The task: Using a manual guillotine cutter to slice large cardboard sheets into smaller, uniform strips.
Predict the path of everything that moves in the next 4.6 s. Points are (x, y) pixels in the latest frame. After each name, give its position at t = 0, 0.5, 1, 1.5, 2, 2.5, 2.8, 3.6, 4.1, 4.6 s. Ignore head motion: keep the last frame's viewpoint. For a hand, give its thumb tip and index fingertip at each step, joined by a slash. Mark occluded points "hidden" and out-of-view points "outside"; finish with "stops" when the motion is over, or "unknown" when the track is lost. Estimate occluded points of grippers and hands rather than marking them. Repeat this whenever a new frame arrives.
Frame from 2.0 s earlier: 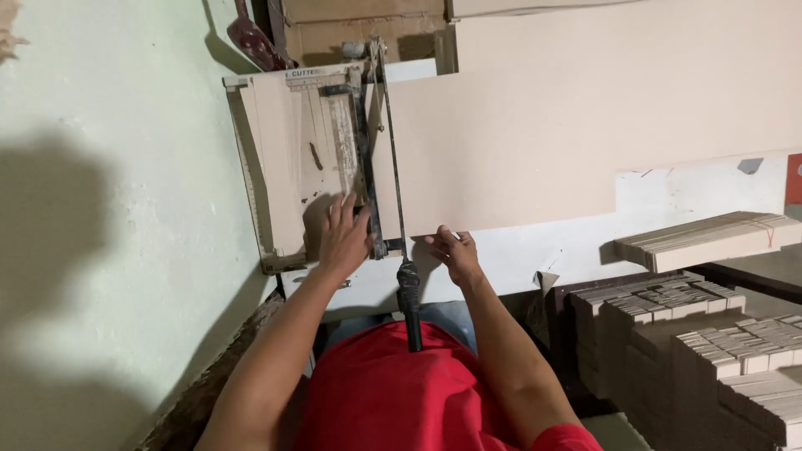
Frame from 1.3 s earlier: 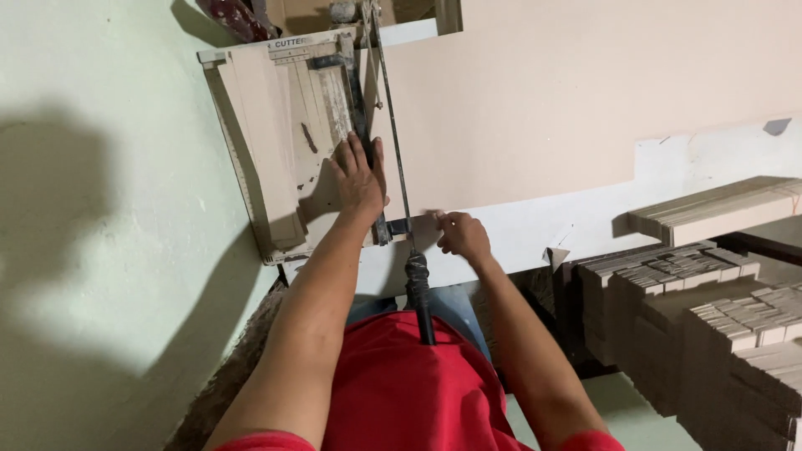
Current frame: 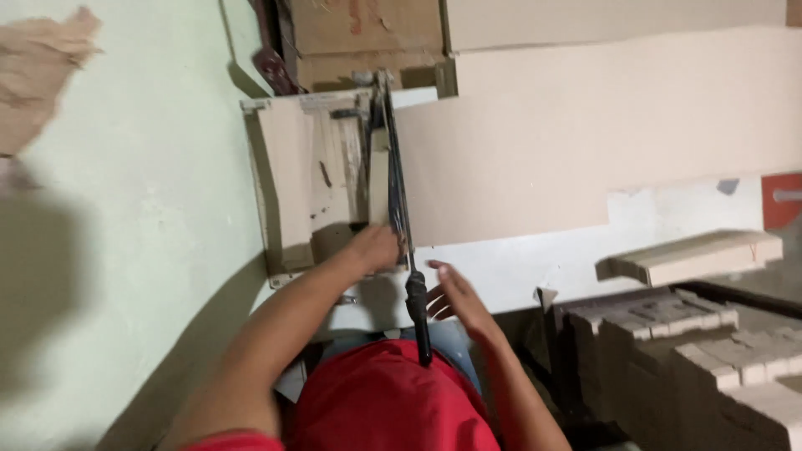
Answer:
guillotine blade arm with black handle: (411, 256) (411, 256) (411, 256) (405, 235) (410, 246) (412, 256) (412, 256) (412, 256) (409, 242) (408, 247)
large beige cardboard sheet: (504, 167) (508, 171) (485, 168) (491, 170) (491, 170) (491, 170) (498, 171) (480, 168) stops
narrow cardboard strip: (380, 200) (292, 179) hidden hidden hidden hidden hidden hidden hidden hidden
narrow cardboard strip: hidden hidden hidden hidden (389, 173) (299, 185) (278, 179) hidden hidden hidden
left hand: (377, 228)/(375, 226) (315, 243)/(317, 232) (393, 232)/(384, 186) (384, 236)/(375, 182) (389, 225)/(399, 202) (334, 245)/(333, 241) (327, 223)/(291, 180) (393, 224)/(385, 174) (388, 233)/(380, 183) (391, 232)/(395, 188)
right hand: (443, 267)/(432, 264) (489, 236)/(489, 246) (456, 240)/(454, 245) (388, 308)/(418, 264) (399, 300)/(430, 266) (458, 264)/(462, 265) (477, 233)/(489, 243) (453, 235)/(448, 244) (385, 304)/(418, 262) (392, 299)/(422, 267)

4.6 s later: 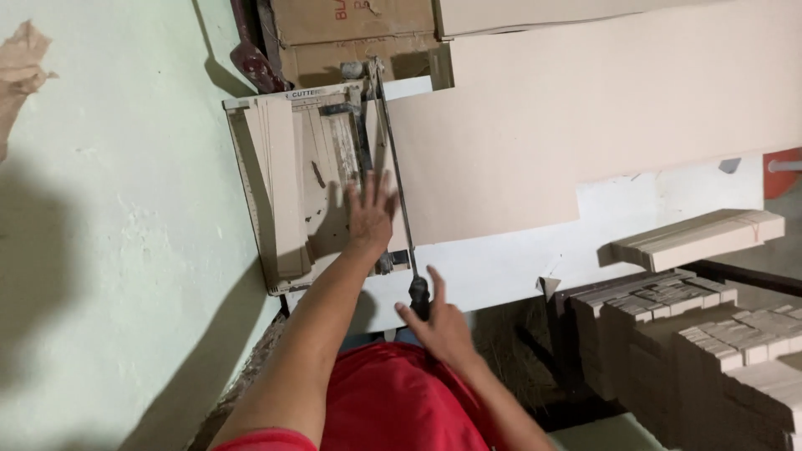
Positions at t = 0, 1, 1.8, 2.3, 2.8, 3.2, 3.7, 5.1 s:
guillotine blade arm with black handle: (411, 251) (414, 254) (414, 254) (406, 230) (412, 255) (412, 255) (412, 255) (411, 247)
large beige cardboard sheet: (482, 160) (489, 172) (466, 163) (477, 167) (477, 167) (479, 181) (457, 164) (462, 166)
narrow cardboard strip: (385, 169) (279, 185) hidden hidden hidden hidden hidden hidden
narrow cardboard strip: hidden hidden hidden (387, 172) (373, 191) (283, 180) hidden hidden
left hand: (391, 232)/(393, 187) (301, 215)/(265, 178) (392, 236)/(373, 194) (386, 238)/(382, 185) (390, 238)/(383, 244) (305, 241)/(313, 228) (394, 239)/(378, 184) (393, 229)/(389, 187)
right hand: (398, 307)/(426, 271) (482, 233)/(485, 246) (440, 242)/(440, 255) (408, 301)/(420, 270) (454, 253)/(457, 254) (475, 243)/(478, 256) (442, 237)/(442, 248) (404, 309)/(426, 270)

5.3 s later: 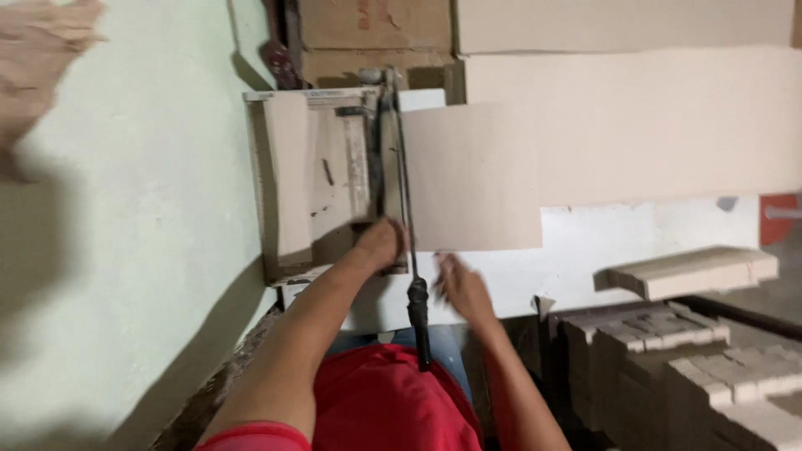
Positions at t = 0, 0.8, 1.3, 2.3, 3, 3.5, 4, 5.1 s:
guillotine blade arm with black handle: (412, 258) (412, 258) (412, 258) (415, 252) (420, 257) (416, 254) (416, 254) (413, 233)
large beige cardboard sheet: (471, 178) (481, 179) (478, 177) (467, 176) (467, 176) (467, 176) (470, 175) (453, 176)
narrow cardboard strip: (392, 188) (299, 176) (295, 169) hidden hidden hidden hidden hidden
narrow cardboard strip: hidden hidden hidden hidden (399, 177) (301, 163) (296, 163) hidden
left hand: (389, 214)/(397, 213) (318, 232)/(320, 228) (314, 204)/(287, 161) (395, 231)/(391, 180) (402, 217)/(404, 205) (328, 223)/(328, 214) (314, 172)/(280, 131) (395, 231)/(387, 182)
right hand: (432, 264)/(428, 254) (430, 226)/(429, 219) (489, 239)/(490, 251) (410, 287)/(432, 259) (418, 298)/(435, 266) (460, 268)/(460, 270) (476, 240)/(475, 246) (396, 305)/(421, 267)

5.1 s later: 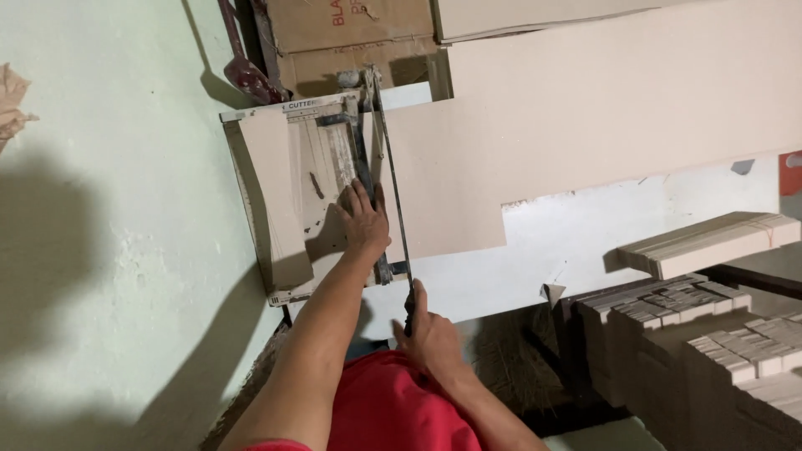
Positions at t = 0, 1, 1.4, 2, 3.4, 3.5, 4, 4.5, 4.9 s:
guillotine blade arm with black handle: (405, 248) (411, 268) (411, 268) (411, 268) (411, 268) (411, 268) (411, 268) (412, 263) (402, 237)
large beige cardboard sheet: (437, 178) (437, 178) (445, 186) (425, 183) (438, 180) (439, 180) (417, 183) stops
narrow cardboard strip: hidden (369, 202) (279, 195) hidden hidden hidden hidden hidden hidden
narrow cardboard strip: hidden hidden hidden hidden (310, 193) (288, 190) hidden hidden hidden
left hand: (388, 244)/(374, 196) (390, 262)/(390, 262) (319, 245)/(313, 209) (345, 219)/(329, 176) (356, 262)/(353, 262) (333, 256)/(333, 250) (360, 242)/(364, 211) (385, 242)/(364, 203) (384, 238)/(376, 189)
right hand: (395, 326)/(417, 283) (446, 281)/(442, 278) (471, 253)/(471, 262) (444, 248)/(441, 256) (471, 237)/(495, 212) (476, 235)/(491, 211) (457, 236)/(462, 219) (410, 295)/(447, 250) (416, 311)/(420, 276)

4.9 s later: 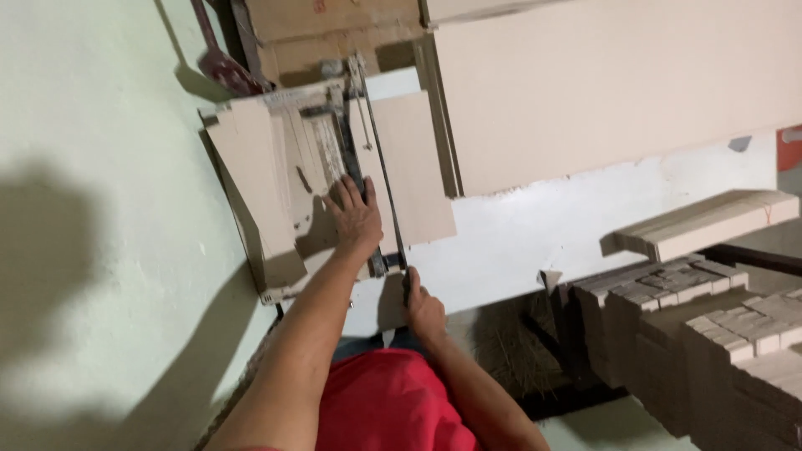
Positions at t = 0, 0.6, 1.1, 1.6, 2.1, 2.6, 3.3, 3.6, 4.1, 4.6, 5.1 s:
guillotine blade arm with black handle: (397, 232) (407, 268) (407, 268) (407, 268) (407, 268) (403, 250) (407, 267) (407, 267) (407, 267) (409, 266) (402, 239)
large beige cardboard sheet: (412, 169) (413, 173) (411, 171) (419, 189) (397, 178) (402, 178) (410, 172) (401, 178) (387, 183) (401, 179) (401, 179)
narrow cardboard strip: hidden (321, 196) (262, 189) hidden hidden hidden hidden hidden hidden hidden hidden
narrow cardboard strip: hidden hidden hidden hidden hidden hidden (344, 190) (272, 189) hidden hidden hidden
left hand: (379, 234)/(368, 185) (356, 263)/(359, 262) (314, 231)/(295, 204) (299, 202)/(255, 166) (386, 233)/(369, 178) (381, 234)/(369, 179) (368, 257)/(370, 257) (313, 248)/(308, 249) (374, 234)/(366, 193) (381, 238)/(361, 188) (383, 234)/(370, 179)
right hand: (413, 307)/(417, 272) (419, 245)/(453, 215) (438, 225)/(447, 212) (449, 235)/(448, 222) (432, 223)/(436, 211) (401, 315)/(416, 280) (421, 238)/(444, 212) (425, 226)/(439, 200) (414, 218)/(417, 207) (412, 278)/(429, 239) (407, 304)/(418, 275)

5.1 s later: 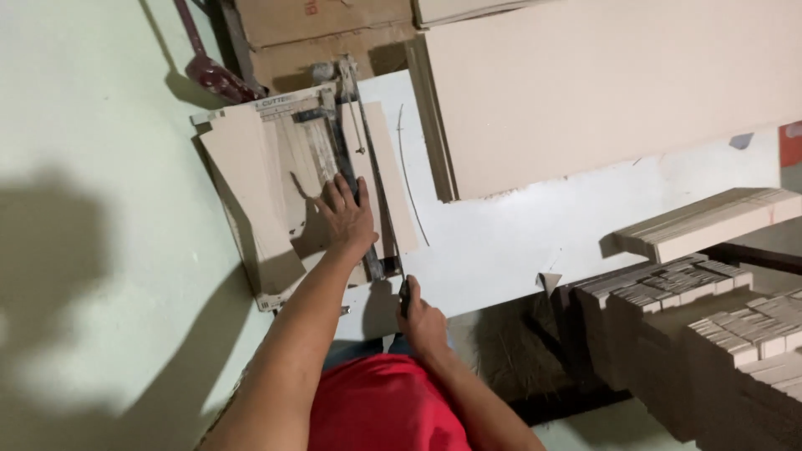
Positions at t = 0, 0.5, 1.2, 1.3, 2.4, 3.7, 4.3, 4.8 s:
guillotine blade arm with black handle: (393, 238) (398, 253) (395, 267) stops
large beige cardboard sheet: (392, 177) (392, 177) (404, 177) (390, 192) (360, 170) hidden hidden hidden
narrow cardboard strip: (366, 178) (363, 177) (310, 209) (290, 205) hidden hidden hidden hidden
left hand: (373, 234)/(358, 178) (362, 208)/(376, 202) (339, 282)/(343, 288) (321, 281)/(332, 281) (372, 231)/(348, 199) (349, 265)/(363, 268) (211, 225)/(216, 218) (251, 169)/(187, 175)
right hand: (400, 304)/(410, 274) (402, 286)/(408, 271) (409, 236)/(415, 224) (402, 248)/(407, 234) (394, 283)/(413, 248) (478, 316)/(482, 293) (509, 324)/(514, 313) (516, 340)/(522, 330)

